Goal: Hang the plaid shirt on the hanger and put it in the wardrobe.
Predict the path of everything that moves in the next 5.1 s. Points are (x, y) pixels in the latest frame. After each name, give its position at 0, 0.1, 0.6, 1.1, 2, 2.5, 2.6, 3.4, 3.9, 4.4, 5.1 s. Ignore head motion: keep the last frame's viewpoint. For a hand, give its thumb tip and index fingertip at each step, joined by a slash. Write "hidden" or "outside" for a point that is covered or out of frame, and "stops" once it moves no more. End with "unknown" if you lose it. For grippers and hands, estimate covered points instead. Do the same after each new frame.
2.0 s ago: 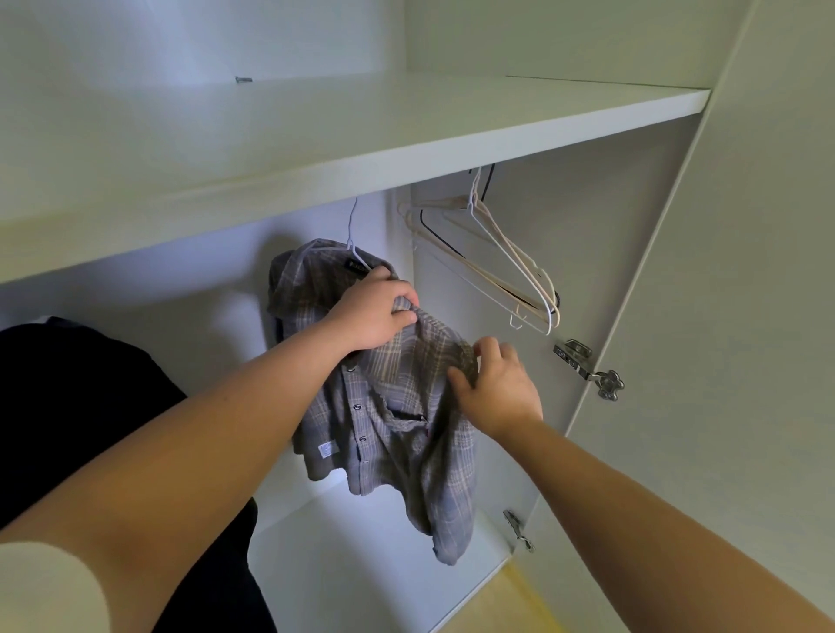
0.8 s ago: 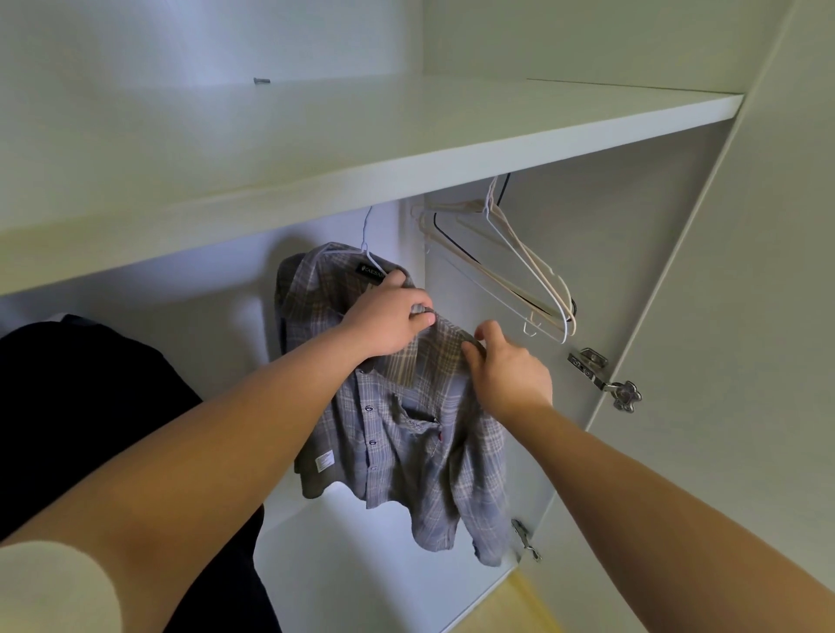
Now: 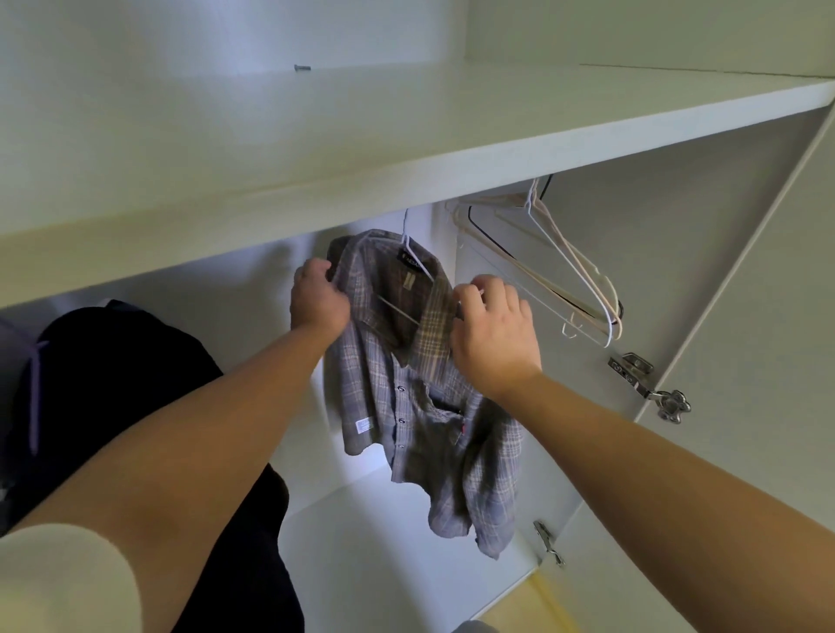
gray plaid shirt: (420, 392) (421, 391) (424, 396) (421, 379) (399, 383) (412, 387) (417, 384) (421, 379) (428, 387) (427, 406) (361, 480)
white wire hanger: (408, 281) (410, 280) (410, 280) (414, 282) (416, 276) (418, 278) (426, 269) (415, 277) (415, 281) (416, 280) (256, 282)
left hand: (331, 290)/(329, 271) (328, 288)/(327, 263) (337, 265)/(328, 256) (309, 319)/(306, 313) (284, 318)/(286, 312) (293, 318)/(294, 314) (298, 314)/(298, 312) (352, 277)/(373, 272) (358, 270)/(372, 277) (419, 240)/(408, 233) (254, 251)/(260, 271)
right hand: (465, 324)/(463, 299) (441, 318)/(436, 294) (449, 294)/(435, 264) (457, 294)/(452, 254) (358, 296)/(350, 281) (358, 287)/(366, 280) (381, 266)/(390, 265) (489, 276)/(480, 266) (482, 268)/(467, 267) (498, 307)/(488, 303) (338, 405)/(348, 421)

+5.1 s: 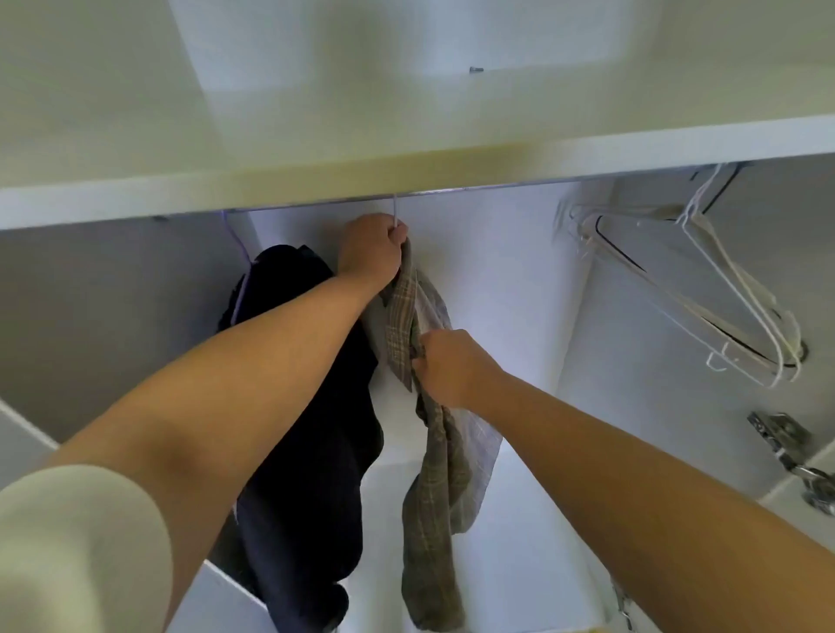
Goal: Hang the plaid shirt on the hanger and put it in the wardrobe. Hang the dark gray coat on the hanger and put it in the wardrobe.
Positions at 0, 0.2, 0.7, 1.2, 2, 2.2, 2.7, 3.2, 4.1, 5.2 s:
gray plaid shirt: (437, 431) (405, 446) (394, 317) (394, 317) (394, 317) (394, 317) (394, 317) hidden hidden hidden
white wire hanger: (395, 248) (364, 249) (352, 262) (352, 262) hidden hidden hidden hidden hidden hidden
white wire hanger: (718, 300) (718, 300) (718, 300) (698, 276) (662, 268) (649, 264) (727, 532) outside hidden hidden
left hand: (399, 222)/(400, 239) (365, 226)/(364, 246) (555, 266)/(542, 278) (732, 265)/(718, 282) (734, 262)/(740, 272) (732, 273)/(740, 277) (776, 535)/(776, 536) outside unknown
right hand: (433, 362)/(439, 378) (392, 365)/(406, 382) (554, 346)/(558, 349) (776, 408)/(792, 380) (777, 393)/(802, 350) (781, 398)/(803, 358) outside unknown

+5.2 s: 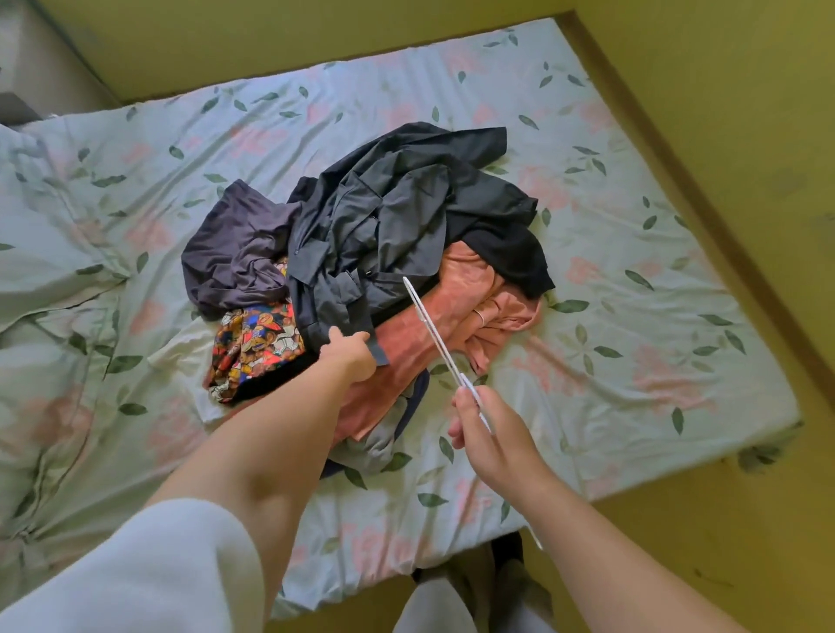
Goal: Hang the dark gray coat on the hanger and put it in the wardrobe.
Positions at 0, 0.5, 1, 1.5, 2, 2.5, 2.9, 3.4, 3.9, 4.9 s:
white wire hanger: (467, 392) (467, 394) (465, 389) (416, 310) (437, 333) (553, 482) hidden (765, 232) (585, 378) (751, 175)
dark gray coat: (385, 222) (385, 222) (387, 228) (415, 262) (401, 314) (394, 409) (449, 346) (389, 406) (415, 413) (405, 378)
left hand: (361, 360)/(366, 335) (367, 358)/(359, 334) (329, 331)/(322, 327) (321, 371)/(322, 368) (83, 434)/(175, 361) outside (409, 466)/(406, 417) unknown
right hand: (461, 387)/(455, 413) (465, 393)/(455, 412) (457, 385)/(452, 408) (355, 343)/(401, 349) outside/(388, 402) unknown

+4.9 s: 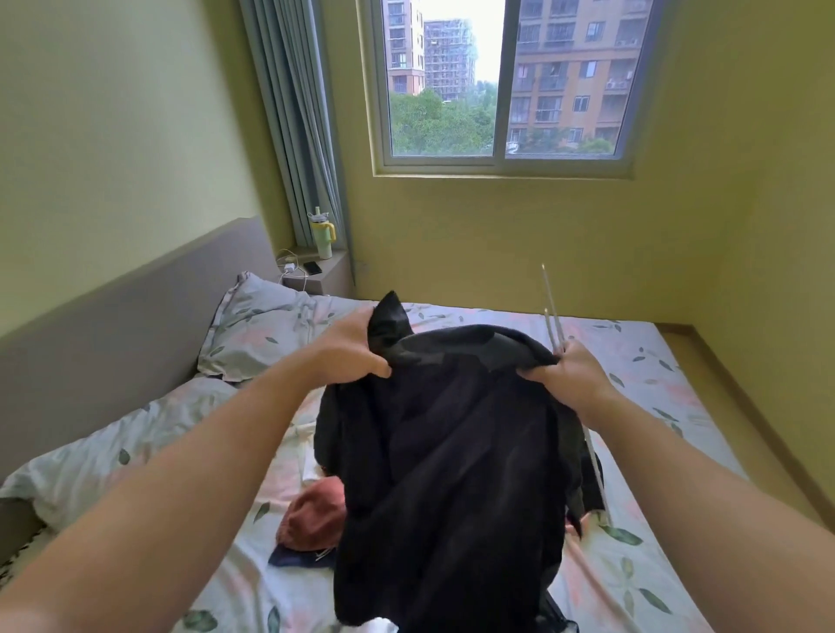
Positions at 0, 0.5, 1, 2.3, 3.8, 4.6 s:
white wire hanger: (561, 352) (489, 401) (459, 478) (433, 456) (368, 423) (338, 426)
dark gray coat: (446, 476) (436, 499) (421, 508) (428, 502) (383, 497) (388, 499)
left hand: (392, 366)/(391, 332) (368, 368)/(359, 368) (336, 364)/(325, 360) (423, 402)/(411, 355) (365, 353)/(316, 379) (320, 351)/(312, 377)
right hand: (515, 371)/(542, 363) (481, 353)/(494, 397) (451, 450)/(467, 460) (437, 402)/(454, 393) (494, 432)/(490, 425) (474, 419)/(501, 402)

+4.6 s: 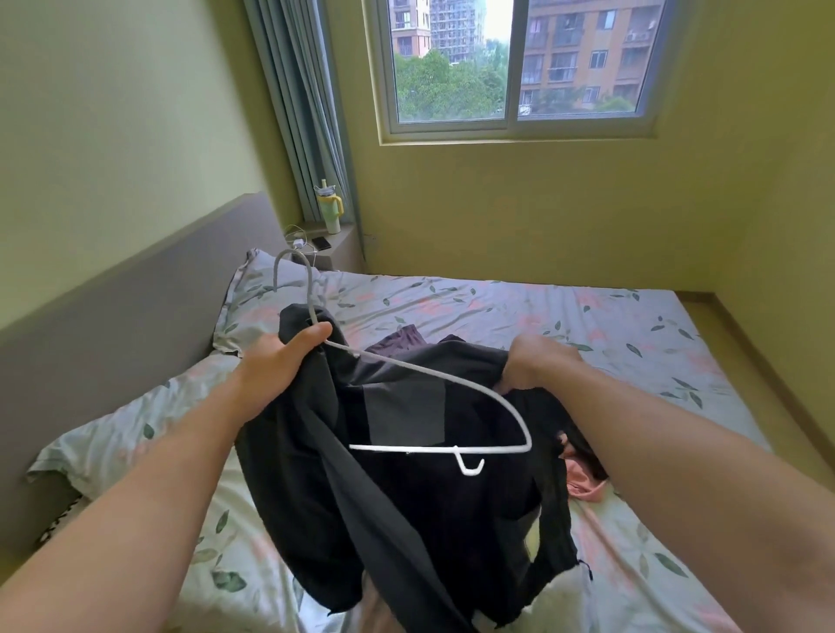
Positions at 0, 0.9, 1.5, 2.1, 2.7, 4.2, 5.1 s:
white wire hanger: (352, 398) (362, 380) (288, 353) outside hidden hidden hidden
dark gray coat: (404, 470) (390, 451) (355, 462) outside hidden hidden hidden
left hand: (331, 323)/(324, 350) (371, 333)/(305, 378) (276, 321)/(239, 381) outside unknown
right hand: (490, 390)/(518, 373) (410, 324)/(431, 322) (324, 365)/(332, 337) outside unknown

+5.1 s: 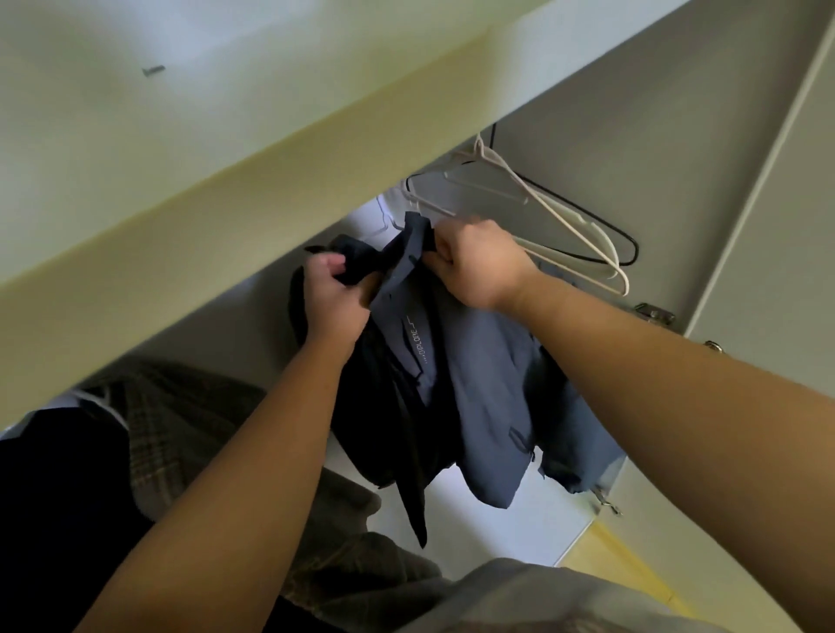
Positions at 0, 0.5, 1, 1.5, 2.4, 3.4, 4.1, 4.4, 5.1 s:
dark gray coat: (450, 365) (441, 352) (440, 356) (439, 362) (457, 359) (459, 419) (452, 397) (453, 384) (455, 354)
left hand: (380, 276)/(348, 263) (400, 314)/(387, 317) (446, 326)/(431, 323) (472, 446)/(473, 432) (510, 450)/(488, 432) (462, 520)/(465, 546) (521, 606)/(507, 621) (513, 594)/(520, 601) (458, 538)/(471, 540)
right hand: (430, 255)/(450, 256) (469, 333)/(473, 310) (434, 381)/(448, 388) (472, 378)/(477, 386) (495, 519)/(498, 537) outside outside outside (598, 567)/(593, 569)

